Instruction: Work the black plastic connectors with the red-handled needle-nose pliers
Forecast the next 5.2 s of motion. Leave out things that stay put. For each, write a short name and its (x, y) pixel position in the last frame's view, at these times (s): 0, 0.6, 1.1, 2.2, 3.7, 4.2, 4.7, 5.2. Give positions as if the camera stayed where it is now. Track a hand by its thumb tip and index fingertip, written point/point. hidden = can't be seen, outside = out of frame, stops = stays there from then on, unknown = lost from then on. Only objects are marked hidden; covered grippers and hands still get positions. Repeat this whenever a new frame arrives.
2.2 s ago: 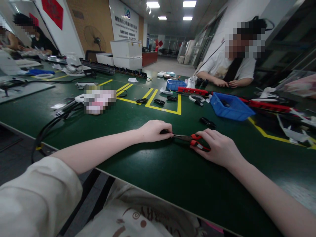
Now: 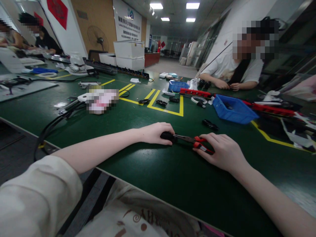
left hand: (171, 144)/(174, 137) (171, 144)/(176, 139) (172, 148)/(175, 142) (175, 145)/(175, 139) (175, 147)/(175, 140) (177, 149)/(177, 142) (177, 147)/(177, 141) (177, 147)/(178, 141)
right hand: (196, 147)/(200, 138) (199, 148)/(200, 139) (202, 147)/(201, 139) (199, 145)/(201, 134) (202, 144)/(197, 134) (205, 145)/(197, 134) (204, 146)/(197, 136) (203, 146)/(194, 131)

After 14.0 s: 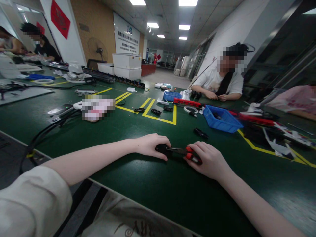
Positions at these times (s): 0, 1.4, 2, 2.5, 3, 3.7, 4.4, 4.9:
left hand: (166, 160)/(169, 150) (167, 155)/(169, 148) stops
right hand: (187, 157)/(187, 149) (192, 153)/(189, 142) (193, 154)/(190, 147) (193, 155)/(189, 147) (192, 155)/(190, 147) (192, 154)/(189, 146) stops

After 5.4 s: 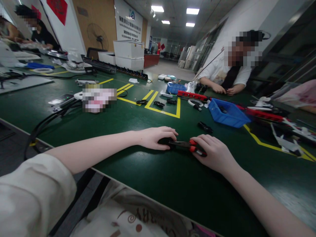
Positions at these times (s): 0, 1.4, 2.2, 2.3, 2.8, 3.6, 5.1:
left hand: (168, 148)/(176, 143) (173, 150)/(171, 144) (173, 157)/(168, 145) (173, 157)/(168, 145) (172, 157)/(168, 144) (172, 156)/(169, 144) (172, 154)/(173, 146)

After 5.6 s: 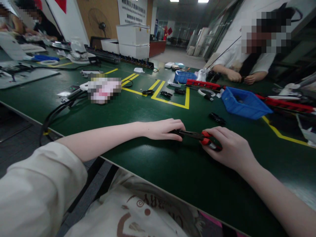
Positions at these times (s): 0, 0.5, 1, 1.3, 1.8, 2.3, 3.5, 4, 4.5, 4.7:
left hand: (182, 139)/(182, 136) (182, 140)/(182, 136) (179, 143)/(180, 137) (178, 140)/(182, 134) (178, 140)/(181, 132) (179, 140)/(181, 133) (178, 141)/(186, 134) (178, 141)/(188, 133) (179, 144)/(183, 136) (179, 144)/(180, 135)
right hand: (204, 142)/(204, 134) (206, 140)/(205, 132) (206, 140)/(205, 132) (208, 139)/(207, 131) (209, 137)/(209, 127) (209, 138)/(208, 127) (206, 141)/(202, 129) (209, 139)/(202, 125) (206, 142)/(201, 130) (206, 142)/(202, 131)

